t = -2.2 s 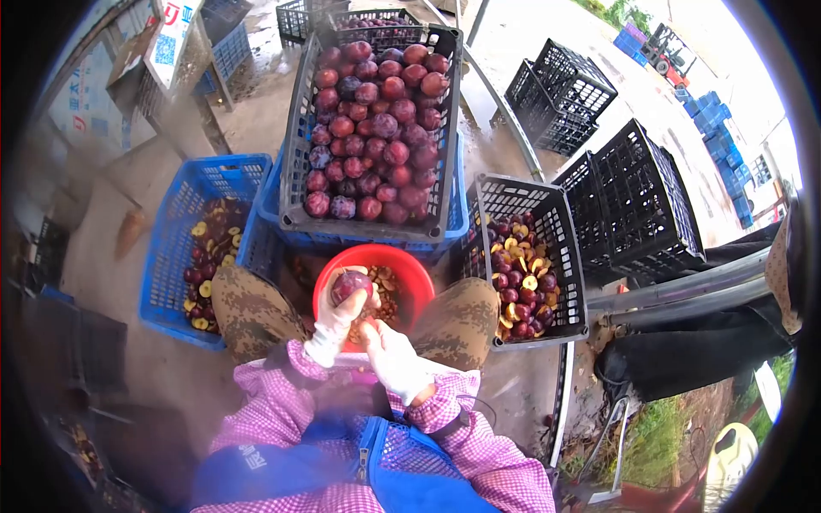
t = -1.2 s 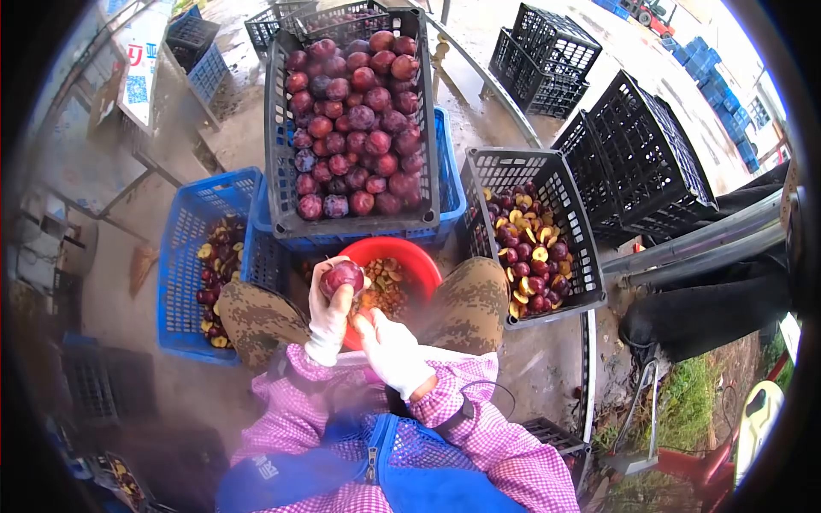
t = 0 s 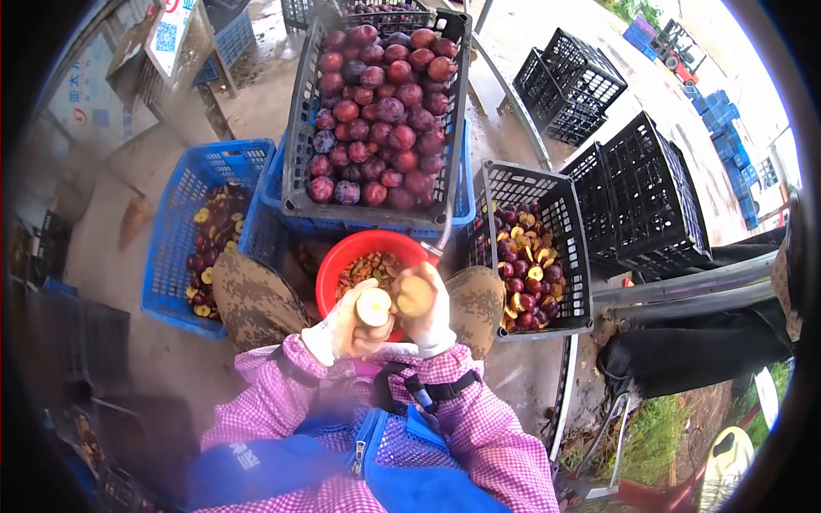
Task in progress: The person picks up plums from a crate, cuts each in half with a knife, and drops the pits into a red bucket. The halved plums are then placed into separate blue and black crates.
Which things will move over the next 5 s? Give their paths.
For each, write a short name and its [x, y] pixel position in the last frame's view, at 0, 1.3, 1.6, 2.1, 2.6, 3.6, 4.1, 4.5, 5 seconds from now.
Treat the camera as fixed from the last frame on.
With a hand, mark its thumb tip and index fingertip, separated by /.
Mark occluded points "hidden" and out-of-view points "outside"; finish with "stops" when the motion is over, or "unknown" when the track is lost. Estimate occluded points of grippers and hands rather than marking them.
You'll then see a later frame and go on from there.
curved knife with red handle: [434, 253] [432, 260] [385, 284] [384, 305] [389, 295] [388, 315] [389, 325] [380, 318] [375, 315]
dusty purple plum: [346, 192] [354, 216] [371, 276] [369, 292] [372, 286] [369, 290] [371, 295] [363, 287] [367, 286]
left hand: [367, 271]/[389, 308] [365, 228]/[341, 190] [383, 291]/[366, 247] [379, 306]/[362, 264] [380, 298]/[372, 258] [367, 304]/[345, 257] [372, 292]/[381, 274] [365, 280]/[378, 275] [355, 267]/[375, 272]
right hand: [424, 263]/[407, 272] [431, 273]/[417, 280] [382, 294]/[385, 302] [377, 311]/[387, 309] [398, 296]/[396, 328] [386, 326]/[395, 326] [383, 327]/[392, 326] [375, 322]/[386, 321] [371, 320]/[378, 319]

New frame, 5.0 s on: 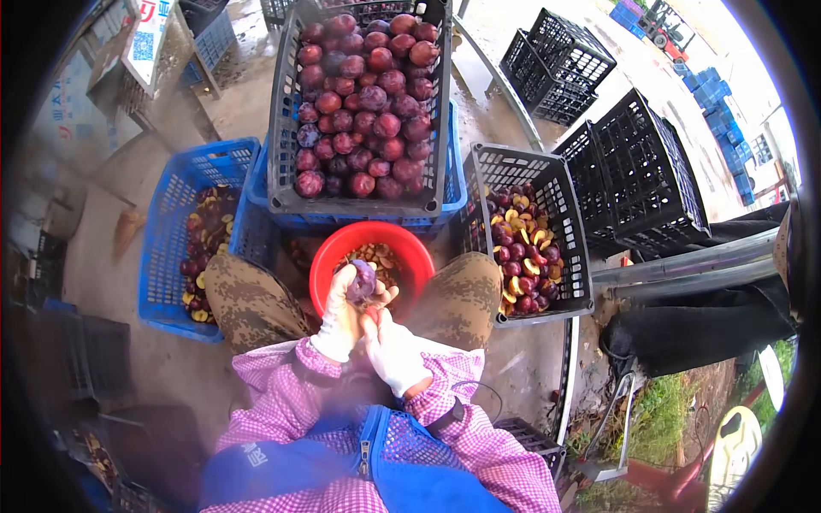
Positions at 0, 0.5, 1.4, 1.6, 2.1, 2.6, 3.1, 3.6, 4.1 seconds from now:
curved knife with red handle: [369, 309] [371, 306] [370, 299] [370, 296] [376, 297] [411, 240] [436, 245] [593, 256] [491, 263]
dusty purple plum: [359, 280] [361, 274] [352, 261] [353, 258] [365, 262] [384, 286] [393, 295] hidden hidden
mottled red plum: [309, 183] [309, 183] [309, 183] [309, 183] [309, 183] [309, 183] [309, 183] [309, 183] [304, 159]
left hand: [345, 261]/[366, 265] [345, 261]/[370, 260] [357, 262]/[354, 245] [358, 257]/[356, 240] [356, 252]/[373, 248] [384, 278]/[375, 257] [356, 268]/[384, 295] [210, 191]/[251, 171] [319, 182]/[304, 162]
right hand: [366, 315]/[373, 312] [367, 313]/[373, 311] [367, 304]/[377, 303] [367, 303]/[377, 301] [373, 306]/[383, 304] [404, 254]/[398, 255] [430, 253]/[409, 258] [576, 248]/[569, 246] [479, 267]/[468, 271]

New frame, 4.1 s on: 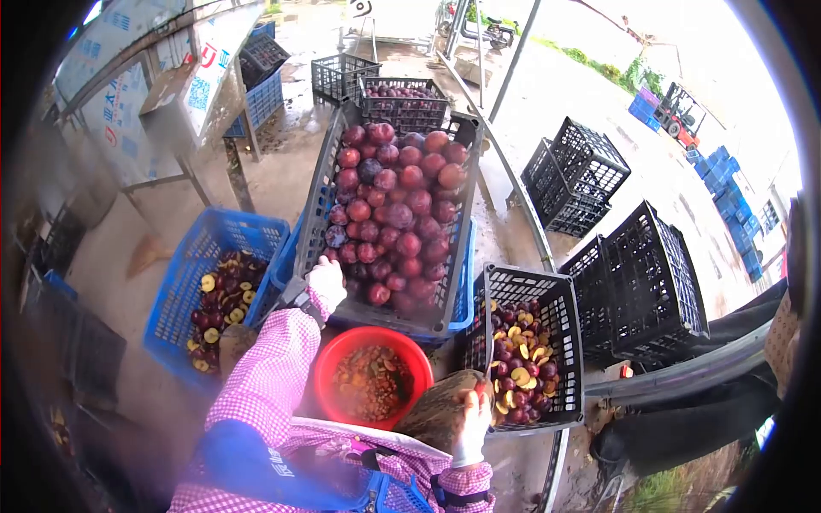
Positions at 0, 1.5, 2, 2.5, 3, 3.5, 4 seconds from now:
curved knife with red handle: [484, 383] [379, 392] [386, 410] [389, 422] [386, 424] [380, 414] [375, 412]
mottled red plum: [328, 258] [367, 385] [369, 399] [369, 388] [374, 400] [373, 388] [366, 382]
left hand: [339, 282]/[328, 261] [360, 367]/[365, 366] [367, 376]/[386, 383] [366, 399]/[370, 359] [371, 416]/[370, 363] [374, 382]/[381, 371] [365, 370]/[381, 367]
right hand: [472, 387]/[462, 389] [367, 398]/[367, 400] [393, 418]/[387, 439] [389, 430]/[394, 431] [386, 430]/[393, 430] [374, 417]/[380, 413] [369, 414]/[370, 408]

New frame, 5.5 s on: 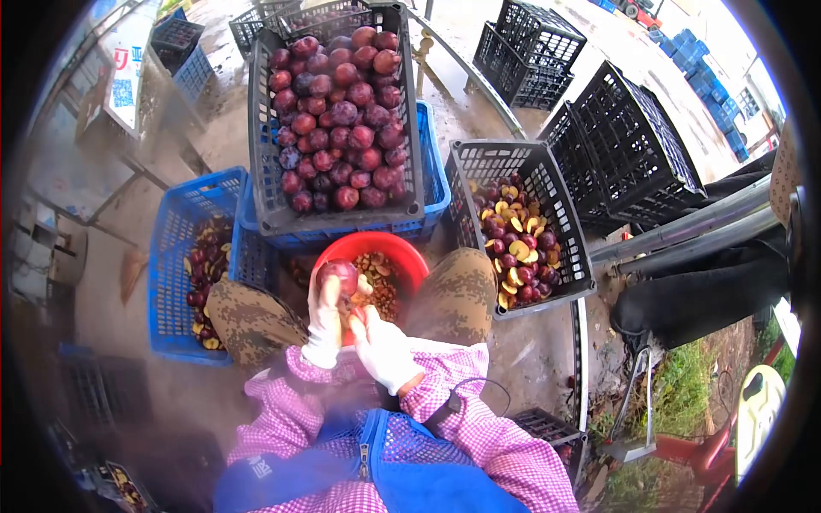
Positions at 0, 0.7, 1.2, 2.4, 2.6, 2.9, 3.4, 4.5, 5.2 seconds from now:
curved knife with red handle: [355, 312] [395, 263] [376, 269] [543, 231] [558, 250] [455, 256] [383, 258] [369, 282] [375, 310]
mottled red plum: [339, 278] [344, 275] [370, 304] [481, 207] hidden hidden hidden hidden hidden
small red plum: hidden hidden hidden hidden hidden [326, 163] [354, 257] [353, 281] [342, 280]
left hand: [328, 267]/[345, 264] [325, 258]/[336, 256] [358, 284]/[373, 286] [377, 182]/[381, 166] [333, 154]/[314, 150] [331, 153]/[316, 146] [333, 230]/[361, 236] [338, 257]/[356, 264] [338, 288]/[328, 248]
right hand: [352, 316]/[360, 310] [389, 280]/[386, 282] [375, 278]/[382, 282] [515, 234]/[506, 221] [540, 258]/[528, 252] [458, 259]/[440, 263] [383, 268]/[373, 278] [369, 290]/[372, 311] [374, 319]/[387, 315]

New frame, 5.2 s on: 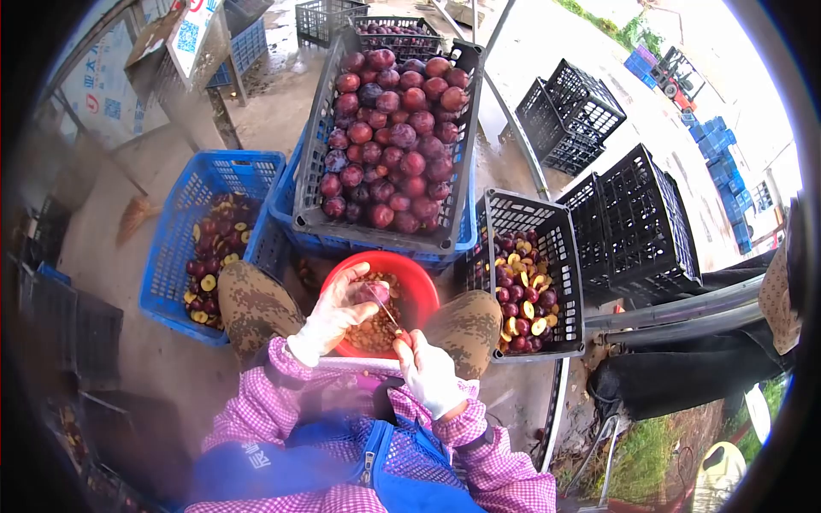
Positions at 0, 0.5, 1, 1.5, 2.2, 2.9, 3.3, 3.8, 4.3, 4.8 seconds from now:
curved knife with red handle: [398, 330] [390, 320] [389, 323] [422, 320] [395, 306] [399, 302] [525, 286] [514, 310] [482, 306] [394, 294]
small red plum: [372, 295] [378, 300] [377, 297] [354, 269] [387, 332] [387, 334] [365, 298] hidden hidden hidden
glossy red plum: [381, 215] [381, 215] [381, 215] [381, 215] [381, 215] [381, 215] [381, 215] [381, 215] [367, 210] [373, 291]
left hand: [368, 302]/[365, 261] [363, 288]/[384, 280] [379, 298]/[384, 285] [336, 264]/[355, 261] [378, 304]/[400, 318] [382, 302]/[397, 320] [340, 260]/[370, 271] [379, 204]/[361, 193] [359, 196]/[367, 195] [353, 262]/[375, 266]
right hand: [396, 337]/[406, 336] [387, 327]/[397, 328] [384, 326]/[394, 327] [415, 321]/[420, 320] [395, 308]/[406, 309] [400, 304]/[402, 307] [505, 289]/[496, 290] [506, 305]/[503, 306] [473, 309]/[461, 309] [393, 306]/[390, 314]

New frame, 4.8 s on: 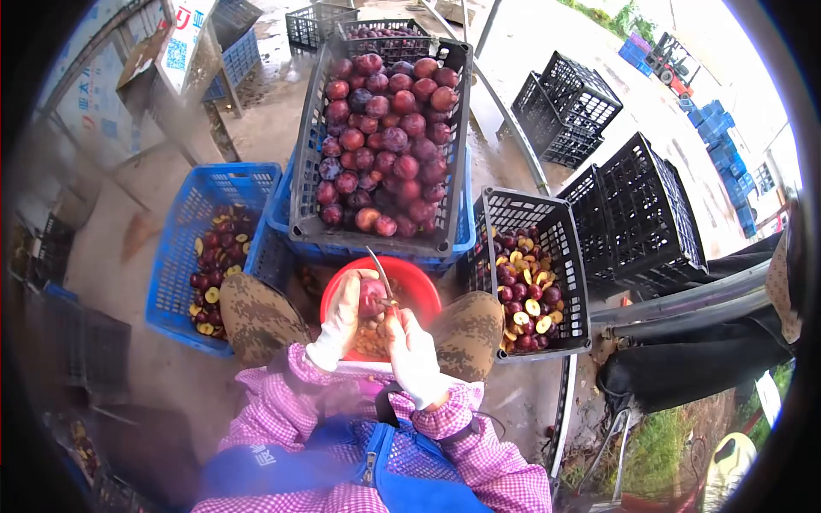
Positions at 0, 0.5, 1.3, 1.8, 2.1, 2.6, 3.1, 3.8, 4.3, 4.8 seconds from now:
curved knife with red handle: [390, 300] [387, 317] [402, 326] [391, 336] [393, 332] [381, 322] [375, 325] [376, 330] [373, 330] [396, 288]
glossy red plum: [369, 298] [369, 312] [375, 308] [371, 298] [381, 300] [376, 298] [371, 299] [363, 301] [361, 294] [381, 323]
left hand: [347, 270]/[371, 272] [357, 289]/[365, 289] [357, 273]/[386, 287] [342, 273]/[382, 281] [353, 277]/[389, 285] [373, 291]/[387, 281] [372, 291]/[384, 276] [366, 291]/[373, 277] [335, 269]/[363, 277] [374, 305]/[375, 299]
right hand: [389, 312]/[387, 320] [379, 329]/[386, 319] [414, 330]/[409, 363] [390, 343]/[395, 342] [393, 339]/[394, 336] [384, 332]/[382, 316] [370, 333]/[371, 322] [371, 337]/[369, 333] [366, 335]/[376, 334] [386, 297]/[400, 299]

